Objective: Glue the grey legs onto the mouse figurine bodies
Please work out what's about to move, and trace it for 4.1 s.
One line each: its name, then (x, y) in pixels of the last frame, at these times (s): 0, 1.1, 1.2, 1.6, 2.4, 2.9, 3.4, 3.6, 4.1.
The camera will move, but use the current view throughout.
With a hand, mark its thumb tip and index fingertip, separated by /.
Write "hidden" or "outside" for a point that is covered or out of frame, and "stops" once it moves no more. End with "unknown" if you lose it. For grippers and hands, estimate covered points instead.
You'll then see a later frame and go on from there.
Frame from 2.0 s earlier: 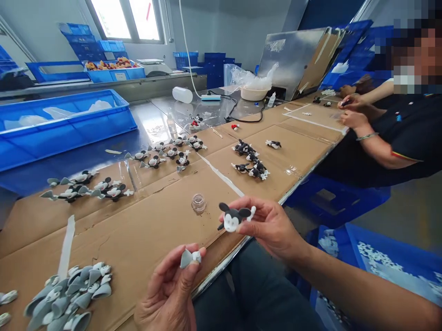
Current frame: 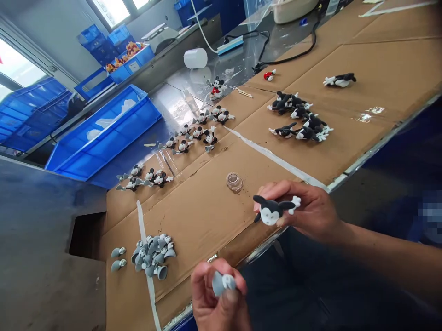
black and white mouse figurine body: (271, 211) (276, 277) (280, 285) (281, 255) (260, 244) (257, 234) (257, 236) (257, 238) (262, 245)
grey cone-shaped part with white tip: (222, 283) (237, 271) (238, 272) (242, 284) (236, 267) (237, 254) (239, 254) (240, 255) (245, 260)
left hand: (228, 300)/(210, 279) (244, 273)/(223, 256) (248, 274)/(227, 258) (253, 288)/(235, 265) (245, 266)/(225, 256) (245, 248)/(224, 247) (246, 251)/(226, 249) (246, 248)/(228, 246) (249, 258)/(240, 252)
right hand: (276, 219)/(265, 200) (300, 329)/(263, 269) outside/(266, 276) (296, 280)/(275, 248) (262, 258)/(250, 233) (260, 249)/(250, 227) (259, 253)/(250, 229) (260, 253)/(250, 230) (263, 253)/(257, 241)

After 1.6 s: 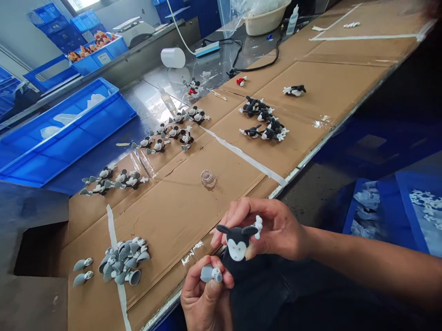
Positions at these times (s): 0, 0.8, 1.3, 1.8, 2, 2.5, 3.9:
black and white mouse figurine body: (238, 240) (226, 235) (224, 226) (224, 227) (224, 229) (228, 235) (242, 257)
grey cone-shaped part with white tip: (210, 274) (205, 259) (206, 247) (208, 247) (209, 247) (214, 251) hidden
left hand: (219, 275)/(205, 258) (213, 256)/(195, 250) (213, 240)/(195, 242) (214, 243)/(196, 244) (215, 240)/(199, 241) (219, 250)/(210, 245) unknown
right hand: (247, 259)/(234, 235) (226, 246)/(218, 226) (225, 239)/(219, 221) (225, 243)/(217, 223) (226, 243)/(218, 223) (229, 243)/(224, 233) (240, 266)/(230, 251)

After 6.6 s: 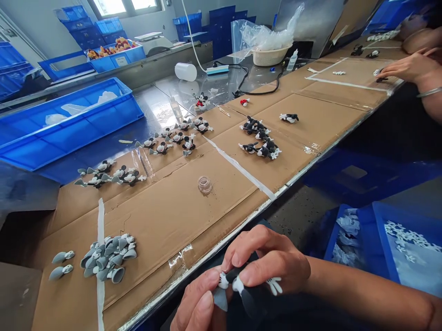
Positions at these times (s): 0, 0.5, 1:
right hand: (251, 288)/(244, 289) (251, 284)/(238, 280) (241, 281)/(232, 273)

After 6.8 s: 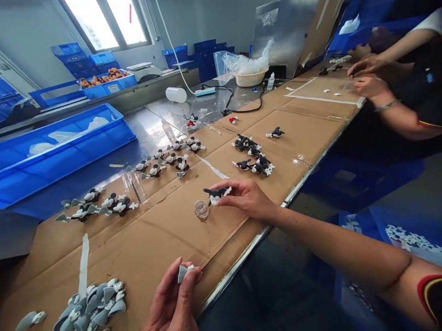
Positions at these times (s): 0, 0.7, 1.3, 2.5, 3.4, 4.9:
black and white mouse figurine body: (217, 194) (203, 197) (203, 203) (224, 228) (217, 256) (224, 232)
grey cone-shaped part with white tip: (184, 272) (190, 272) (195, 272) (193, 279) (193, 283) (194, 277)
left hand: (190, 262)/(176, 260) (199, 278)/(186, 264) (198, 282)/(190, 264) (198, 275)/(186, 269) (201, 274)/(185, 276) (202, 271)/(188, 271)
right hand: (213, 204)/(207, 191) (204, 201)/(194, 195) (205, 203)/(192, 201) (224, 239)/(218, 221) (216, 276)/(207, 250) (221, 245)/(216, 223)

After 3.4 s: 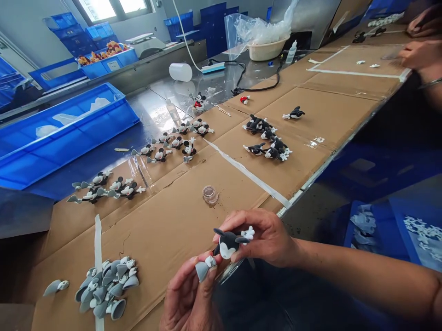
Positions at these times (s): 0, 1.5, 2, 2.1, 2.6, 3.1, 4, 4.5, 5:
black and white mouse figurine body: (229, 243) (237, 220) (228, 243) (228, 243) (226, 245) (230, 251) (234, 253) (237, 262) (244, 263)
grey cone-shaped part with white tip: (204, 268) (205, 262) (206, 265) (207, 265) (207, 265) (214, 264) (214, 270) (215, 280) (223, 281)
left hand: (212, 259)/(196, 261) (213, 256)/(199, 255) (214, 258)/(197, 258) (214, 259)/(197, 258) (214, 256)/(197, 258) (224, 258)/(210, 260) (226, 264)/(209, 263) (225, 270)/(211, 270) (221, 281)/(213, 278)
right hand: (228, 263)/(219, 236) (234, 232)/(228, 210) (230, 262)/(218, 234) (230, 262)/(218, 236) (230, 264)/(217, 237) (231, 256)/(223, 246) (232, 257)/(222, 246) (232, 272)/(227, 253) (238, 275)/(234, 257)

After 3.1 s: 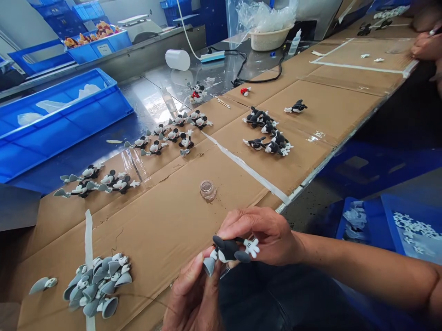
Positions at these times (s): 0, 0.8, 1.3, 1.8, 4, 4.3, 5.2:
black and white mouse figurine body: (229, 249) (232, 251) (236, 261) (243, 261) outside outside outside
grey cone-shaped part with white tip: (211, 263) (211, 269) (213, 280) (220, 281) hidden hidden hidden
left hand: (222, 256)/(207, 258) (224, 263)/(206, 261) (223, 269)/(208, 270) (218, 280)/(210, 277) unknown
right hand: (229, 255)/(221, 245) (230, 256)/(220, 244) (230, 271)/(226, 252) (236, 273)/(232, 256) outside unknown

